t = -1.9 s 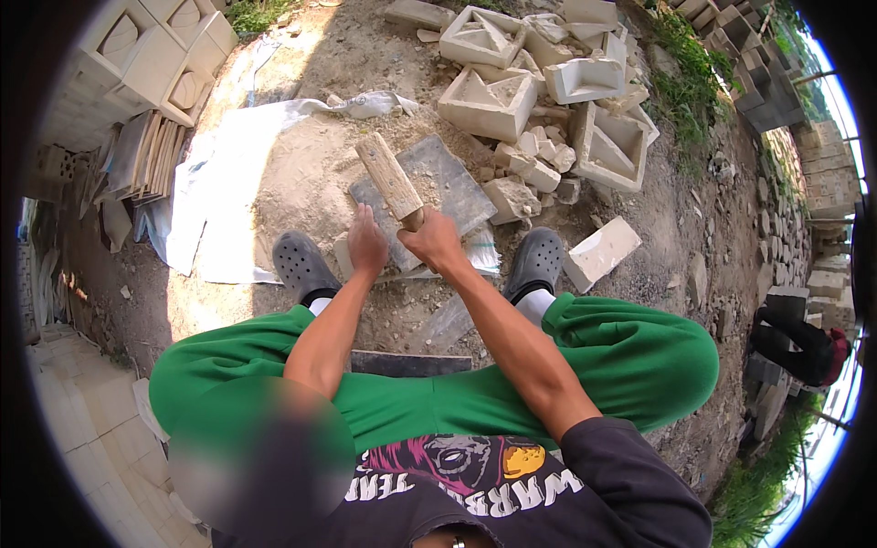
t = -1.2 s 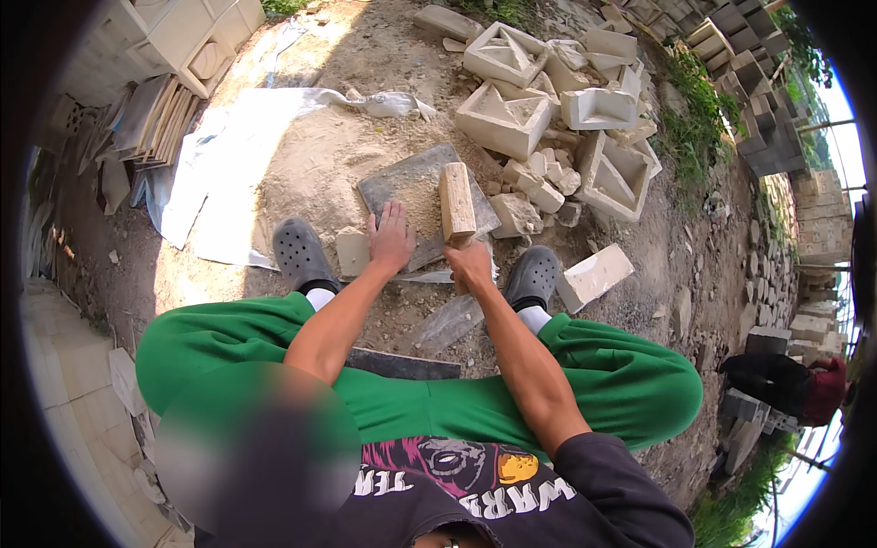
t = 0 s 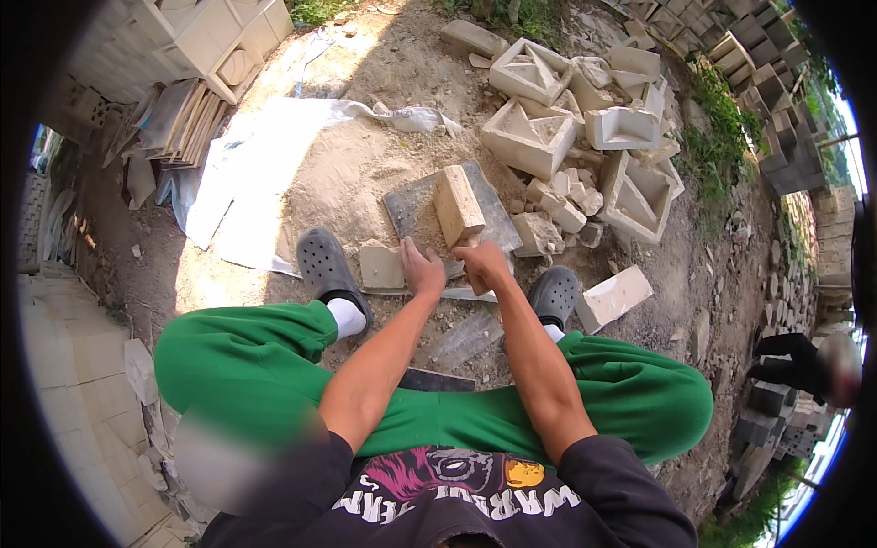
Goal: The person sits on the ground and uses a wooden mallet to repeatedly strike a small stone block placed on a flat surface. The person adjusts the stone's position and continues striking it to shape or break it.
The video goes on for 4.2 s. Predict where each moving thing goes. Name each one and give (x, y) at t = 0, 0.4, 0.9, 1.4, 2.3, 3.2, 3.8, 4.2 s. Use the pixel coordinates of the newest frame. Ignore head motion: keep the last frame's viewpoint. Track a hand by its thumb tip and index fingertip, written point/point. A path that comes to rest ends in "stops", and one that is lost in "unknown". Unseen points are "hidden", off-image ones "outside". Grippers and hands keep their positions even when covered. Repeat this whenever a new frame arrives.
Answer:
wooden mallet: (459, 210) (511, 185) (552, 136) (542, 152) (545, 215) (534, 215) (551, 194) (493, 215)
square grey slab: (441, 219) (442, 223) (456, 163) (448, 159) (341, 146) (373, 169) (464, 238) (475, 247)
left hand: (427, 248)/(405, 238) (420, 257)/(420, 269) (392, 167)/(406, 170) (397, 151)/(413, 157) (346, 134)/(357, 131) (387, 178)/(383, 173) (436, 270)/(419, 265) (406, 265)/(378, 245)
right hand: (457, 255)/(467, 263) (498, 226)/(502, 236) (530, 180)/(532, 191) (519, 193)/(522, 203) (535, 256)/(540, 264) (520, 246)/(523, 255) (532, 229)/(533, 240) (484, 259)/(491, 269)

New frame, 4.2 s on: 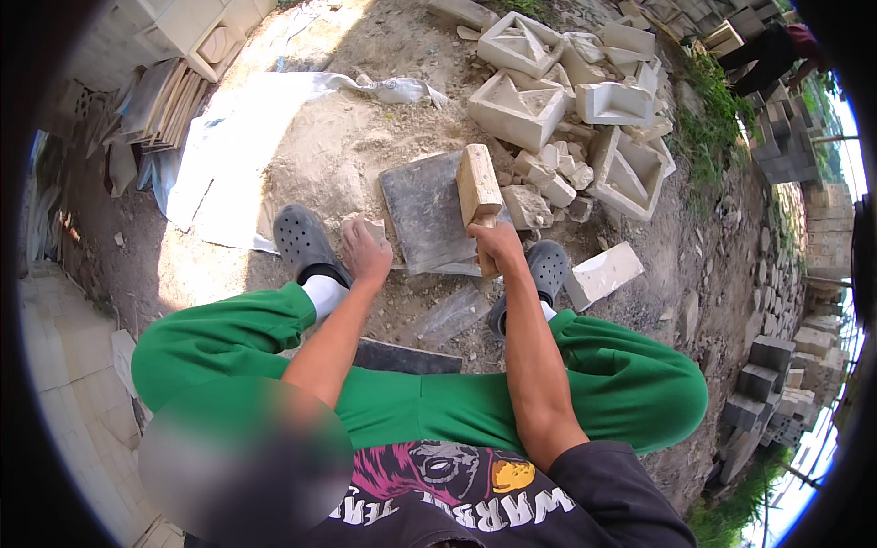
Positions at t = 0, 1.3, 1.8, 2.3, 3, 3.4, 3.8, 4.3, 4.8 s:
wooden mallet: (480, 188) (459, 189) (467, 188) (457, 189) (438, 195) (438, 194) (469, 190) (455, 194) (468, 191)
small beige stone block: (370, 230) (362, 242) (391, 265) (382, 256) (387, 267) (388, 277) (374, 224) (426, 180) (432, 194)
left hand: (390, 239)/(361, 219) (377, 254)/(323, 231) (388, 252)/(351, 226) (398, 242)/(385, 234) (390, 268)/(377, 246) (375, 278)/(375, 252) (365, 225)/(356, 205) (415, 193)/(403, 200) (418, 201)/(395, 181)
right hand: (470, 232)/(478, 243) (434, 233)/(448, 233) (413, 225)/(438, 231) (408, 229)/(434, 235) (404, 244)/(425, 247) (405, 239)/(415, 246) (437, 206)/(427, 222) (437, 230)/(444, 234) (460, 229)/(477, 234)

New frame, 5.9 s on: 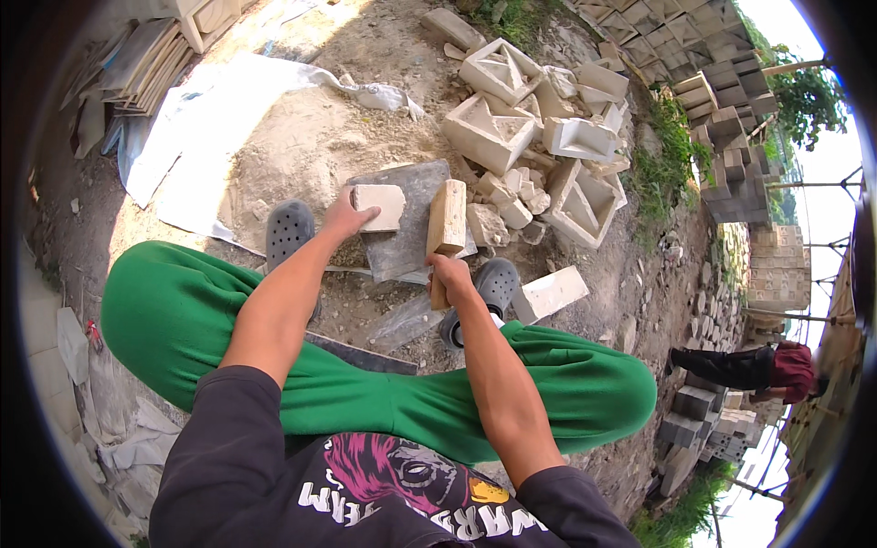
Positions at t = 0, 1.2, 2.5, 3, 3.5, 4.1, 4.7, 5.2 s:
wooden mallet: (447, 222) (441, 173) (408, 185) (414, 185) (418, 195) (438, 201) stops
small beige stone block: (380, 207) (386, 208) (381, 205) (381, 206) (382, 208) (338, 192) (324, 191) (324, 191)
left hand: (379, 210)/(355, 196) (372, 242)/(373, 189) (374, 245)/(371, 194) (375, 245)/(372, 193) (377, 243)/(370, 193) (317, 180)/(336, 194) (338, 204)/(330, 219) (361, 221)/(337, 219)
right hand: (427, 260)/(430, 269) (421, 218)/(427, 223) (417, 229)/(427, 237) (420, 230)/(429, 239) (415, 242)/(423, 251) stops

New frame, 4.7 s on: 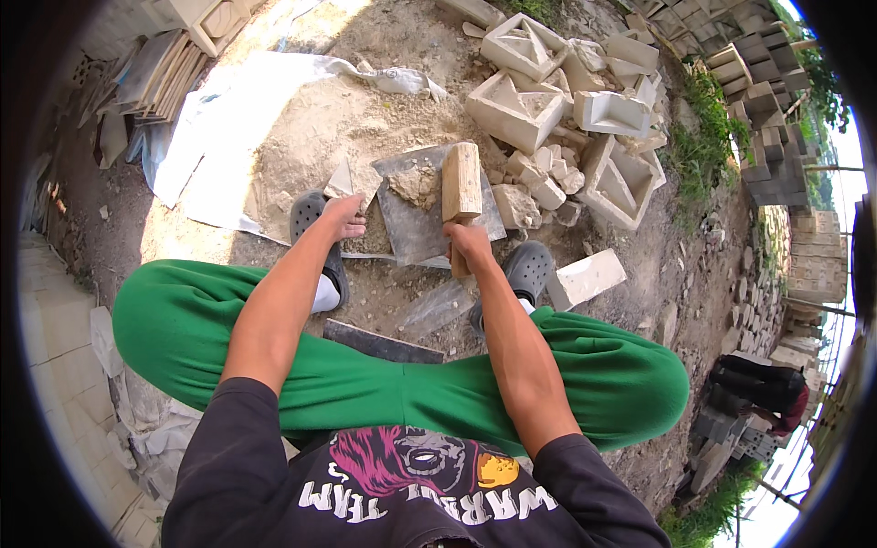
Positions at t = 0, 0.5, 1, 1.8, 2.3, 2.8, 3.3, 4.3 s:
wooden mallet: (462, 186) (463, 187) (459, 186) (464, 157) (464, 138) (455, 136) (447, 127) (445, 153)
left hand: (363, 191)/(357, 207) (386, 208)/(363, 207) (417, 203)/(409, 175) (406, 204)/(406, 188) (404, 197)/(408, 189) (407, 204)/(409, 188) (403, 197)/(406, 191) (410, 207)/(404, 189)
right hand: (446, 231)/(450, 240) (446, 232)/(451, 240) (447, 230)/(453, 238) (449, 210)/(457, 214) (448, 195)/(453, 201) (441, 192)/(448, 201) (437, 183)/(446, 191) (438, 208)/(446, 217)

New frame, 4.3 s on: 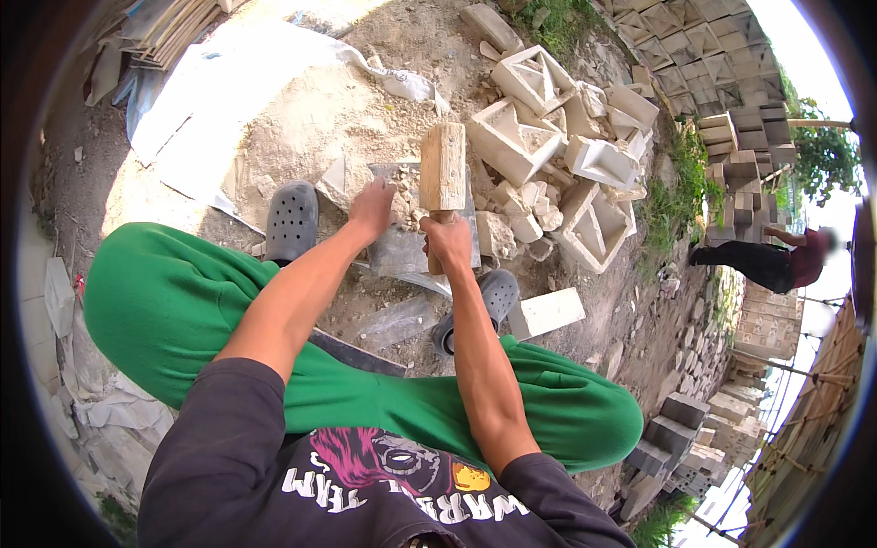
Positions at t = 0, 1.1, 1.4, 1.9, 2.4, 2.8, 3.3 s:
wooden mallet: (443, 171) (446, 191) (435, 203) (469, 182) (431, 197) (466, 160) (475, 148)
left hand: (394, 216)/(391, 197) (399, 206)/(391, 195) (402, 191)/(397, 184) (405, 198)/(413, 192) (400, 212)/(400, 186) (398, 219)/(396, 190) (397, 220)/(393, 192)
right hand: (424, 225)/(429, 234) (427, 242)/(430, 250) (422, 250)/(426, 259) (445, 233)/(450, 236) (421, 245)/(429, 251) (433, 212)/(439, 219) (444, 204)/(447, 211)

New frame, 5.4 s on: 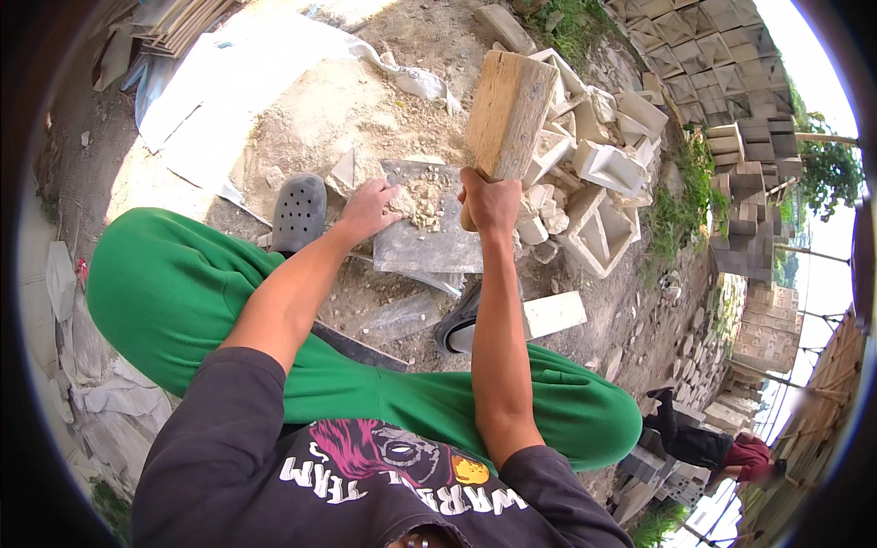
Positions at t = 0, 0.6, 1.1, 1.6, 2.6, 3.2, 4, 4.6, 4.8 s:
wooden mallet: (508, 119) (492, 160) (466, 184) (450, 198) (498, 151) (479, 155) (486, 176) (497, 196) (483, 201)
right hand: (464, 178)/(465, 186) (456, 210)/(460, 218) (450, 236)/(454, 242) (438, 249)/(443, 258) (462, 207)/(467, 212) (455, 215)/(459, 221) (448, 224)/(450, 231) (468, 238)/(471, 247) (460, 245)/(464, 253)

